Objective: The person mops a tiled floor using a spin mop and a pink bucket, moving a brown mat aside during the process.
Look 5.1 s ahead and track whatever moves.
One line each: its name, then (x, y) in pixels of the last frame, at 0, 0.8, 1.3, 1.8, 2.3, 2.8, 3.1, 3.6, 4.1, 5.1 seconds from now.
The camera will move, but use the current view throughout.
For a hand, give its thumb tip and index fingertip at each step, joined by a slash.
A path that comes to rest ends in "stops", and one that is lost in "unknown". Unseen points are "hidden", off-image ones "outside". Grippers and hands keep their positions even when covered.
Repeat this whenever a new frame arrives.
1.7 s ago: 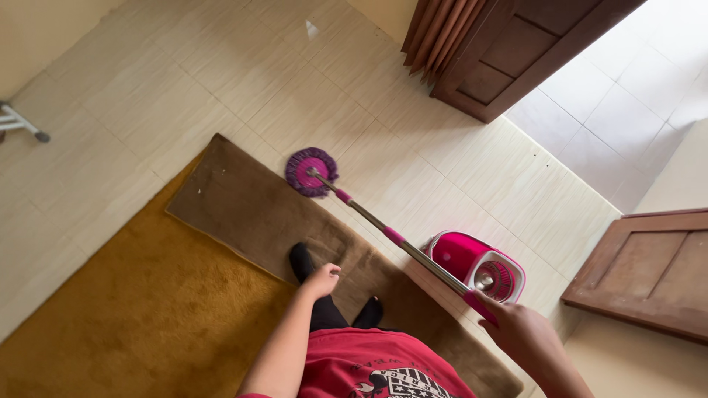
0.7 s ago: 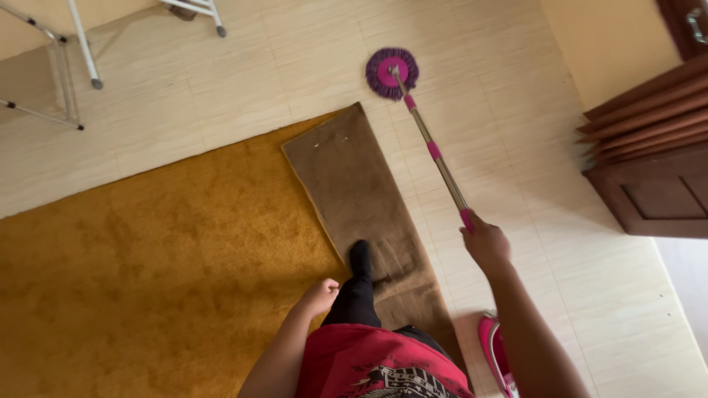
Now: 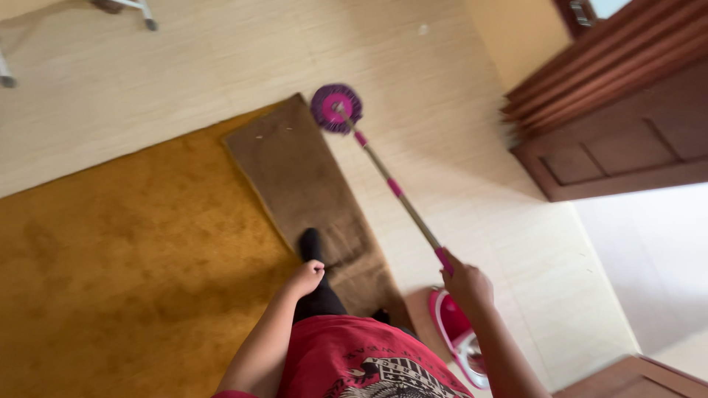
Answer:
pink and purple spin mop: (386, 175) (444, 241) (412, 189) (430, 275) (451, 334) (413, 175) (392, 150) (428, 222) (392, 168) (437, 316)
left hand: (325, 270)/(324, 266) (385, 321)/(382, 314) (393, 389)/(387, 380) outside outside (383, 365)/(379, 357) (393, 336)/(389, 330) (379, 325)/(374, 319) (390, 327)/(387, 321) (318, 383)/(318, 373)
right hand: (442, 269)/(445, 247) (523, 344)/(522, 317) (460, 268)/(461, 247) (496, 379)/(496, 350) outside (458, 254)/(459, 231) (440, 230)/(440, 208) (525, 325)/(521, 299) (456, 252)/(455, 230) outside

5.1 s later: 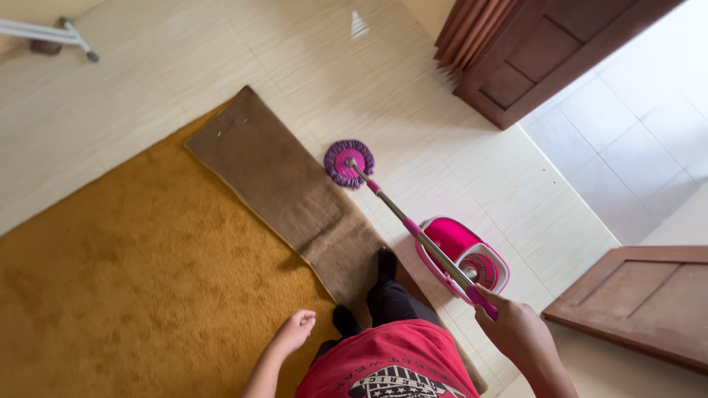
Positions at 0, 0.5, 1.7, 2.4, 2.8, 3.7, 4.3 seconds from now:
pink and purple spin mop: (399, 213) (387, 164) (398, 197) (357, 133) (332, 113) (393, 210) (351, 106)
left hand: (315, 318)/(315, 313) (364, 292)/(365, 286) (351, 289)/(352, 285) (352, 287)/(352, 284) (367, 277)/(365, 272) (352, 301)/(354, 294) (356, 287)/(356, 282)
right hand: (478, 307)/(475, 285) (453, 228)/(448, 220) (477, 289)/(473, 268) (416, 197)/(413, 182) (383, 175)/(381, 159) (467, 311)/(472, 288) (406, 167)/(405, 150)

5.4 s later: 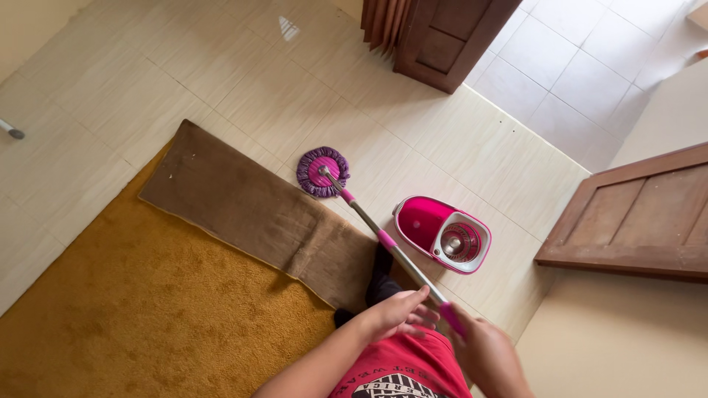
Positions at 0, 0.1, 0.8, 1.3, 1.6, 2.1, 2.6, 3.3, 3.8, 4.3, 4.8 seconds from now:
pink and purple spin mop: (374, 226) (370, 220) (308, 109) (329, 148) (337, 159) (315, 70) (296, 30) (297, 45) (313, 12) (300, 59) (307, 39)
dark brown wooden door with black bar handle: (458, 31) (458, 31) (458, 31) (458, 31) (458, 31) (458, 31) (458, 31) outside outside outside outside
left hand: (425, 288)/(435, 303) (421, 288)/(432, 305) (338, 173)/(331, 175) (344, 237)/(335, 230) (340, 249)/(332, 238) (315, 144)/(312, 142) (280, 102)/(277, 97) (280, 108)/(268, 104) (300, 77)/(291, 72) (251, 113)/(252, 95) (248, 93)/(249, 86)
right hand: (450, 328)/(447, 301) (437, 322)/(440, 289) (417, 247)/(416, 217) (455, 184)/(453, 168) (448, 179)/(444, 165) (405, 124)/(405, 116) (370, 55)/(372, 40) outside outside outside outside

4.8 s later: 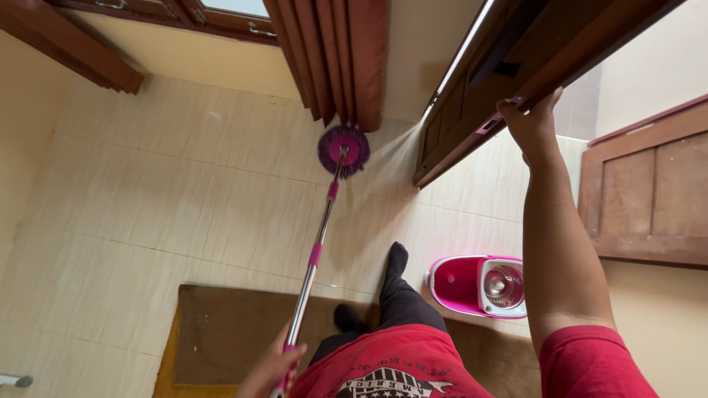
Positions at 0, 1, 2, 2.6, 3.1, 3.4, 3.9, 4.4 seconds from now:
pink and purple spin mop: (322, 233) (340, 305) (366, 300) outside outside (369, 354) outside outside
dark brown wooden door with black bar handle: (514, 72) (469, 193) stops
left hand: (304, 350)/(291, 321) outside/(304, 392) (379, 376)/(374, 366) outside outside outside outside outside
right hand: (501, 107)/(538, 79) (420, 316)/(436, 285) outside outside outside outside outside outside

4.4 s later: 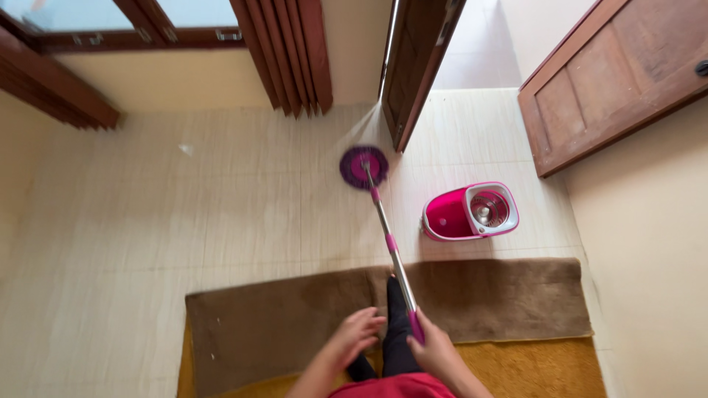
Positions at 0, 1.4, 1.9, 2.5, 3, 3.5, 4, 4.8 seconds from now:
pink and purple spin mop: (386, 227) (415, 252) (390, 166) (393, 195) (430, 296) (420, 222) (467, 286) (439, 229)
left hand: (368, 311)/(375, 309) (341, 332)/(346, 330) (326, 323)/(331, 321) (320, 335)/(325, 332) (346, 350)/(350, 346) (343, 382)/(345, 377) (425, 379)/(424, 380) (412, 395)/(411, 395)
right hand: (408, 339)/(419, 308) (468, 381)/(469, 343) (422, 246)/(420, 226) (432, 294)/(428, 265) outside/(487, 393) (457, 308)/(446, 282) outside/(541, 370) (497, 311)/(497, 291)

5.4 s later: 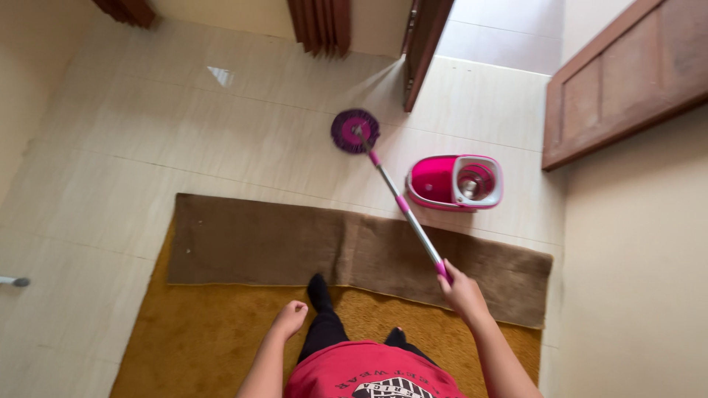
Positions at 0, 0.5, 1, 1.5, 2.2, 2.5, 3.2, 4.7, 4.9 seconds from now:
pink and purple spin mop: (394, 189) (413, 251) (391, 178) (378, 161) (433, 245) (412, 212) (339, 185) (320, 203) (348, 222)
left hand: (309, 304)/(307, 303) (360, 307)/(356, 303) (333, 308)/(333, 305) (322, 302)/(320, 299) (385, 312)/(380, 308) (353, 321)/(349, 319) (305, 330)/(304, 327) (314, 326)/(312, 324) (337, 319)/(335, 317)
right hand: (440, 278)/(446, 260) (483, 367)/(488, 342) (441, 256)/(441, 239) (411, 238)/(416, 219) (535, 345)/(524, 323) (500, 281)/(491, 262) (391, 262)/(388, 243) (386, 264)/(383, 249) (425, 287)/(423, 271)

